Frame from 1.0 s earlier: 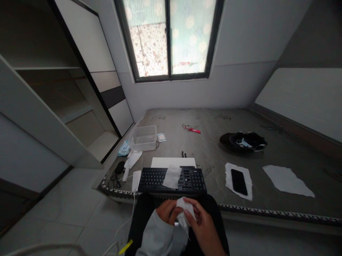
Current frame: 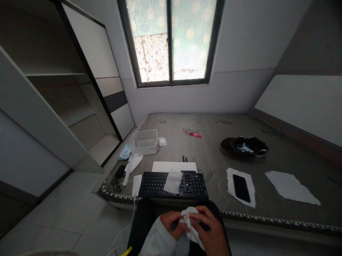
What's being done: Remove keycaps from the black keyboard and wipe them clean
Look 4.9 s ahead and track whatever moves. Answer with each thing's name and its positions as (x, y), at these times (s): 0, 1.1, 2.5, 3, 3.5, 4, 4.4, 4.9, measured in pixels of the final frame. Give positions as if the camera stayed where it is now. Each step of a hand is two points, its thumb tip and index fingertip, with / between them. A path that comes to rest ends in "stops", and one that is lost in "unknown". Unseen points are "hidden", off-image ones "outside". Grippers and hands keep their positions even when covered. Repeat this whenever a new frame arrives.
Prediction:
crumpled white wipe: (191, 223) (189, 227) (185, 224) (186, 225) (185, 225) (185, 219) stops
pink cotton swab: hidden hidden hidden hidden (179, 219) (173, 214) (178, 218) (179, 217)
left hand: (188, 225)/(189, 218) (186, 221)/(188, 224) (182, 216)/(181, 219) (183, 218)/(180, 221) (184, 218)/(178, 220) (180, 213)/(178, 212) (183, 219)/(182, 215) (183, 218)/(182, 214)
right hand: (189, 217)/(187, 217) (186, 216)/(184, 217) (183, 222)/(181, 215) (185, 222)/(186, 224) (184, 224)/(181, 223) (192, 218)/(191, 211) (188, 219)/(187, 218) (187, 219)/(185, 214)

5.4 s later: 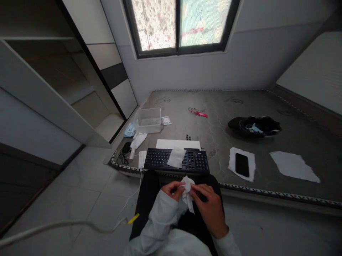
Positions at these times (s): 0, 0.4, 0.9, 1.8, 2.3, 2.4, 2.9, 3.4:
crumpled white wipe: (188, 191) (186, 193) (186, 193) (178, 194) (175, 192) stops
black keycap: hidden (188, 189) (196, 183) (194, 152) stops
pink cotton swab: (182, 184) hidden hidden hidden hidden hidden (166, 186) (167, 187)
left hand: (185, 186)/(186, 185) (185, 186)/(185, 184) (181, 185)/(180, 184) (173, 186)/(173, 188) (169, 184)/(171, 187) (169, 184)/(170, 187) (170, 183)/(170, 187) (173, 184)/(172, 188)
right hand: (189, 191)/(187, 186) (188, 192)/(188, 187) (195, 184)/(197, 183) (194, 152)/(193, 152) stops

